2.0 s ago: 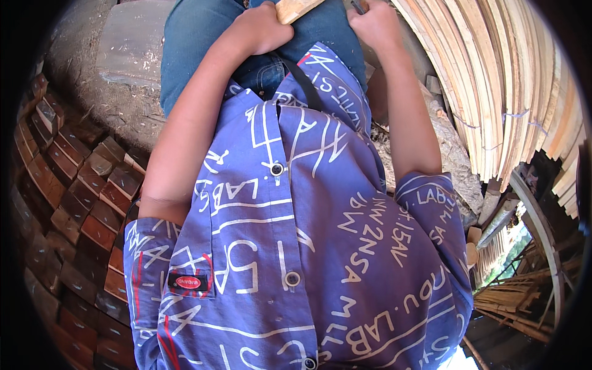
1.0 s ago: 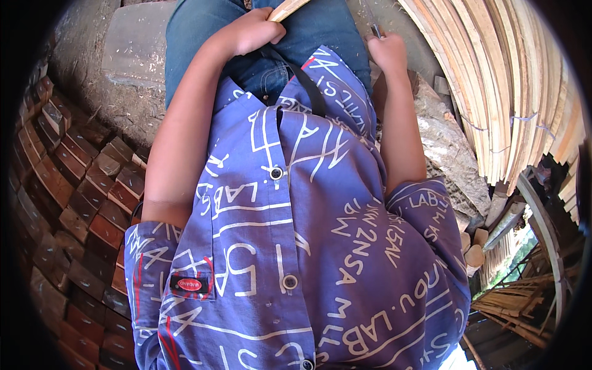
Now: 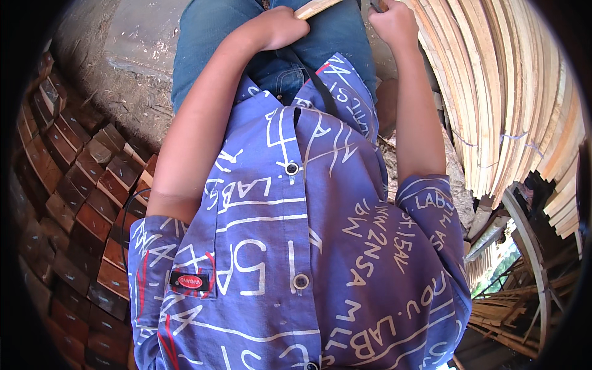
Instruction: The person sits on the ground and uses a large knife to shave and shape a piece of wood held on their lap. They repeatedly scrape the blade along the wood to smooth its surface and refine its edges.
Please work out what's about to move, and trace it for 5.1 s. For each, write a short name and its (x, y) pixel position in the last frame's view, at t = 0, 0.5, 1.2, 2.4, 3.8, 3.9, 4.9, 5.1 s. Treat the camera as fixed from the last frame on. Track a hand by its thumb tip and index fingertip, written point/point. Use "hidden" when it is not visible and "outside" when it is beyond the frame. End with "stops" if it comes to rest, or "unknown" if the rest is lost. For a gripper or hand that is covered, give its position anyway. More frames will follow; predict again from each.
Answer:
pale tapered wooden piece: (316, 6) (305, 10) (315, 9) (325, 3) (302, 3) (301, 3) (314, 1) outside
machete with wooden handle: (380, 5) (382, 17) (398, 15) (432, 25) outside outside outside outside
left hand: (302, 30)/(290, 24) (292, 29)/(287, 27) (292, 27)/(283, 21) (295, 29)/(291, 22) (296, 20)/(289, 31) (294, 19)/(287, 31) (298, 28)/(282, 32) (297, 27)/(281, 33)
right hand: (375, 8)/(377, 5) (376, 21)/(379, 21) (394, 24)/(396, 17) (422, 54)/(426, 59) (340, 8)/(347, 10) (338, 9)/(346, 10) (362, 12)/(366, 14) (371, 8)/(377, 11)

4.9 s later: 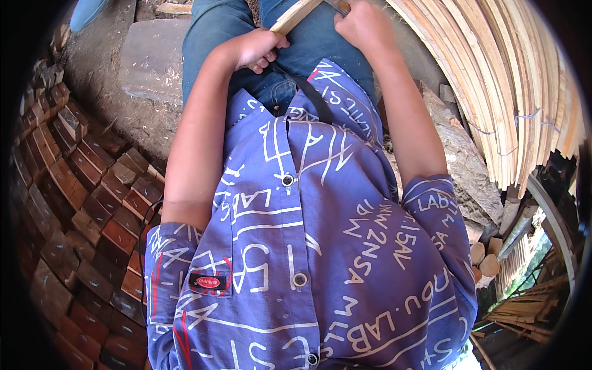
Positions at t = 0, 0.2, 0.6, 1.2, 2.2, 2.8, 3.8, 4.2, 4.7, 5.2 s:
pale tapered wooden piece: (298, 14) (299, 12) (296, 13) (306, 13) (292, 19) (283, 25) (287, 25) (287, 26) (280, 26) (275, 32)
machete with wooden handle: (337, 4) (340, 1) (362, 7) (388, 7) (366, 5) hidden (320, 12) (320, 11) (371, 11) (389, 9)
left hand: (289, 42)/(274, 48) (288, 41)/(274, 49) (287, 41)/(272, 44) (293, 41)/(281, 44) (289, 35)/(283, 45) (288, 25)/(283, 39) (291, 27)/(279, 38) (292, 29)/(285, 40) (288, 36)/(274, 41) (280, 31)/(280, 41)
right hand: (346, 15)/(352, 16) (354, 9)/(362, 10) (364, 15)/(371, 17) (384, 19)/(392, 21) (361, 11)/(368, 11) (346, 1)/(357, 4) (329, 12)/(331, 10) (335, 14)/(339, 11) (365, 17)/(374, 15) (317, 11)/(327, 12)

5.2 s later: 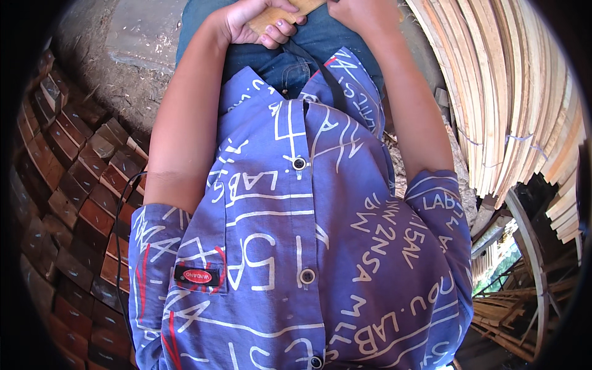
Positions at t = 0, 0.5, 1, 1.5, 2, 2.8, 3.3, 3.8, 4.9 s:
pale tapered wooden piece: (291, 10) (286, 13) (288, 16) (295, 18) (306, 11) (306, 12) (309, 11) (306, 14) (311, 8)
machete with wooden handle: (410, 9) (425, 12) (383, 19) (408, 14) (391, 10) (361, 6) (366, 2) (339, 5) (360, 1)
left hand: (298, 10)/(296, 21) (294, 11)/(297, 21) (302, 8)/(301, 20) (310, 3)/(323, 22) (294, 14)/(318, 20) stops
right hand: outside (420, 27)/(427, 30) (381, 30)/(387, 31) (389, 13)/(391, 18) (348, 3)/(352, 2) (369, 9)/(373, 5) (376, 11)/(379, 12) (359, 10)/(362, 12) (368, 8)/(372, 9)

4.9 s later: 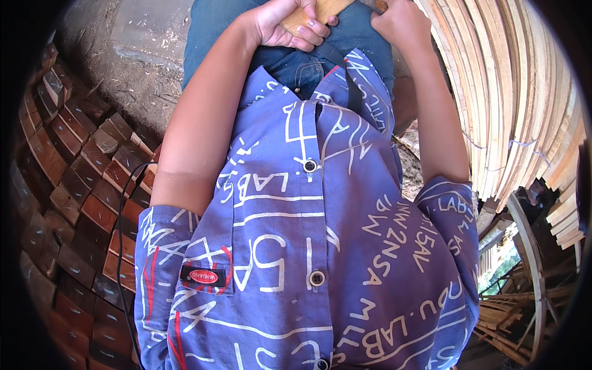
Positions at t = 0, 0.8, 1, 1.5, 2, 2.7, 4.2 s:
pale tapered wooden piece: (326, 8) (324, 9) (320, 13) (323, 12) (324, 13) (324, 14) outside
machete with wooden handle: (373, 4) (388, 4) (344, 5) (346, 4) (351, 5) (411, 12) outside
left hand: (312, 13)/(331, 20) (315, 14)/(334, 20) (312, 15)/(330, 20) (314, 19)/(334, 22) (318, 21)/(334, 22) (324, 26)/(329, 26) (317, 42)/(322, 35)
right hand: (380, 11)/(384, 12) (389, 13)/(396, 13) (355, 7)/(363, 10) (364, 11)/(366, 12) (367, 12)/(368, 13) (406, 26)/(411, 22) (378, 11)/(385, 9)

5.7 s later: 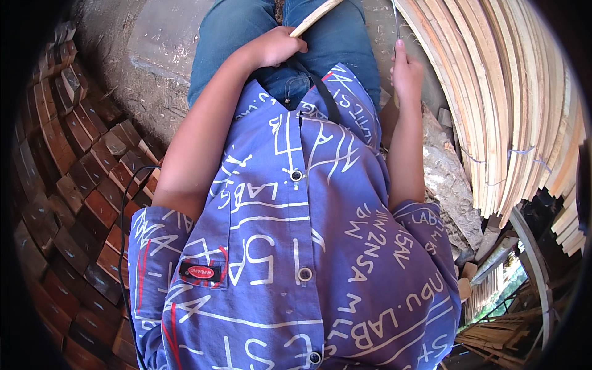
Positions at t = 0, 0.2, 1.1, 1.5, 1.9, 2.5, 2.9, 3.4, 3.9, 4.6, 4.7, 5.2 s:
pale tapered wooden piece: (316, 15) (324, 17) (345, 23) (344, 22) (342, 24) outside outside (359, 6) (349, 3) (346, 3) (342, 6) (348, 3)
machete with wooden handle: (396, 18) (408, 27) (378, 16) (398, 7) outside outside outside outside outside outside outside outside
left hand: (306, 49)/(299, 45) (306, 50)/(297, 39) (309, 49)/(295, 32) (308, 48)/(292, 29) (311, 52)/(292, 32) (289, 49)/(297, 28) (311, 50)/(321, 26) (315, 47)/(321, 34) (305, 48)/(315, 39) (302, 59)/(315, 44) stops
right hand: (397, 42)/(393, 61) (406, 51)/(403, 69) (383, 55)/(390, 60) (390, 46)/(393, 49) (384, 51)/(387, 53) (362, 27)/(373, 15) (400, 22)/(411, 18) (398, 23)/(402, 22) (395, 21)/(400, 18) (403, 29)/(408, 26) (391, 33)/(398, 30) (384, 28)/(390, 17)

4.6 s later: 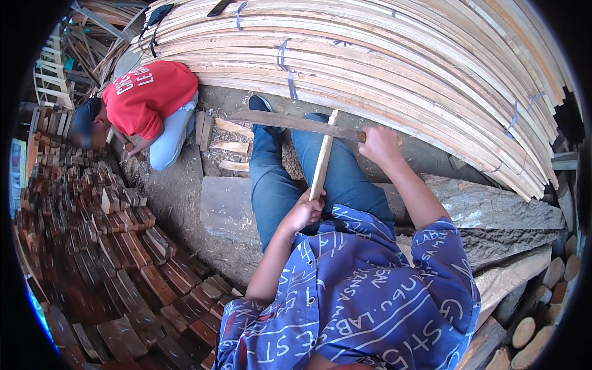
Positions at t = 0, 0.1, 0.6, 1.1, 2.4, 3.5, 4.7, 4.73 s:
pale tapered wooden piece: (324, 157) (323, 160) (323, 158) (321, 164) (313, 145) (338, 154) (337, 161) (337, 163)
machete with wooden handle: (301, 124) (295, 131) (293, 164) (293, 156) (329, 100) (326, 119) (325, 133) (383, 154)
left hand: (320, 208)/(323, 193) (320, 209)/(323, 195) (316, 209)/(323, 193) (319, 206)/(324, 194) (312, 186)/(301, 177) (333, 186)/(314, 174) stops
right hand: (364, 145)/(367, 139) (359, 156)/(362, 149) (354, 154)/(353, 144) (359, 166)/(359, 156) (360, 149)/(371, 162) (369, 155)/(387, 158) (366, 160)/(391, 161) (365, 155)/(390, 159)

